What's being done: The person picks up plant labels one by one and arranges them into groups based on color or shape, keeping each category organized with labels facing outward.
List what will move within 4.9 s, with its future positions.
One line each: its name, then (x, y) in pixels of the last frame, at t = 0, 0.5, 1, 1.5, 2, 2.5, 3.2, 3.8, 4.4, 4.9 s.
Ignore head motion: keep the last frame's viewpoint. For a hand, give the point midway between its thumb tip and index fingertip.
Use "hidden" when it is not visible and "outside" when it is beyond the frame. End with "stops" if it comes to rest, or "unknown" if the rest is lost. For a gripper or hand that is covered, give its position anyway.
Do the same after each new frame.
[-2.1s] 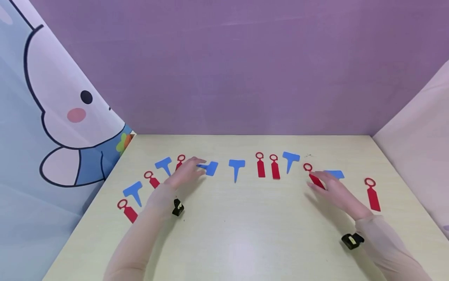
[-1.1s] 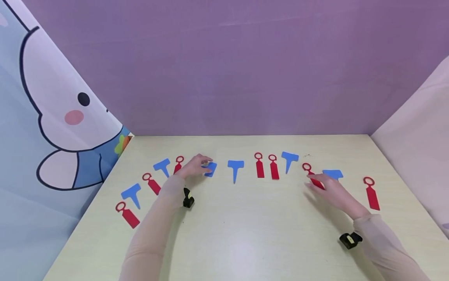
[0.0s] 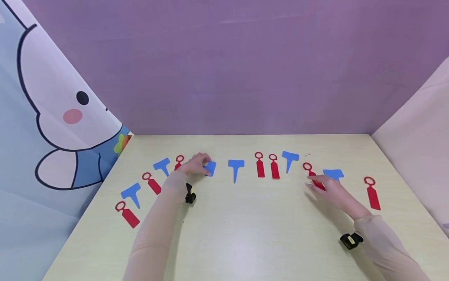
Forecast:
blue T-shaped plant label: (209, 169) (208, 168) (209, 170) (218, 175) (222, 179) (225, 182) (226, 184) (229, 186) stops
left hand: (210, 168) (208, 166) (207, 164) (212, 170) (216, 177) (218, 181) (220, 183) (218, 184) (227, 192) (228, 194)
right hand: (308, 182) (307, 183) (309, 183) (308, 183) (308, 183) (308, 183) (308, 183) (309, 184) (305, 183) (295, 180)

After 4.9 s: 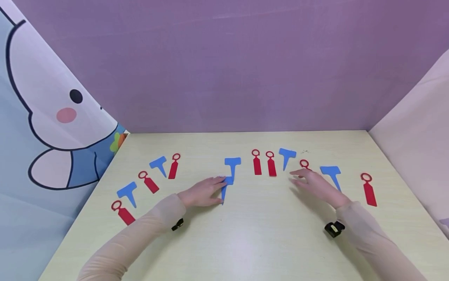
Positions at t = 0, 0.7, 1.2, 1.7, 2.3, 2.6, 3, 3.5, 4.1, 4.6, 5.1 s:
blue T-shaped plant label: (233, 165) (233, 165) (233, 165) (233, 165) (232, 165) (232, 165) (232, 165) (233, 164) (237, 165) (241, 168) (242, 177)
right hand: (291, 178) (264, 170) (243, 163) (236, 160) (230, 163) (231, 163) (231, 164) (232, 163) (238, 159) (243, 162) (244, 171)

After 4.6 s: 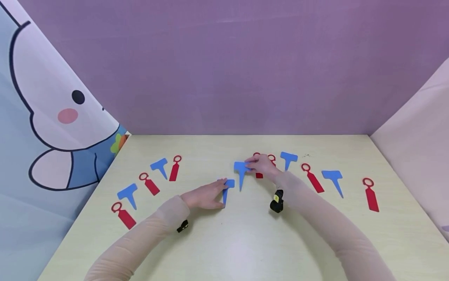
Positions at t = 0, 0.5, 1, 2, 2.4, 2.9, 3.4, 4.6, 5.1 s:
blue T-shaped plant label: (242, 171) (243, 180) (244, 184) stops
right hand: (244, 165) (246, 173) (247, 177) (246, 181) (245, 181) (246, 182) (249, 177) (272, 164) (282, 158)

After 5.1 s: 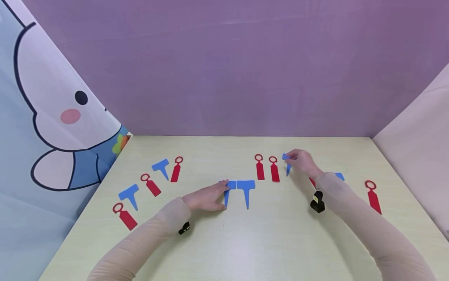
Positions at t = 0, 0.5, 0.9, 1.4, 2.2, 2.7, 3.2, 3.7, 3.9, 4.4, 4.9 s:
right hand: (284, 159) (288, 157) (288, 157) (289, 159) (288, 159) (288, 158) (291, 156) (294, 154) (295, 154) (294, 155) (290, 159)

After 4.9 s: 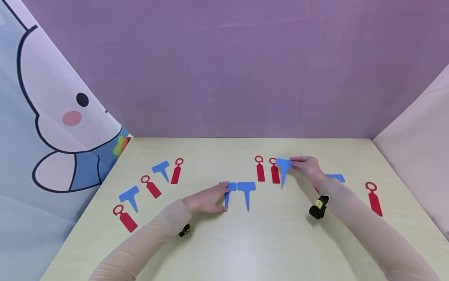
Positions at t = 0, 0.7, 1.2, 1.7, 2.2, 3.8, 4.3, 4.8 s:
blue T-shaped plant label: (285, 167) (278, 176) (274, 184) (270, 188) (268, 189) (265, 193) stops
right hand: (290, 160) (282, 170) (278, 176) (274, 180) (271, 181) (273, 182) (286, 180) (298, 178)

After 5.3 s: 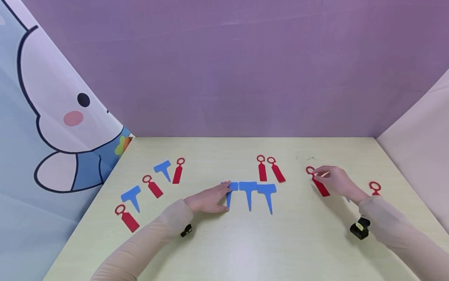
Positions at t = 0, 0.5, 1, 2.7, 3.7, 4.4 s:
right hand: (314, 176) (325, 174) (331, 174) (333, 178) (334, 178) (338, 172)

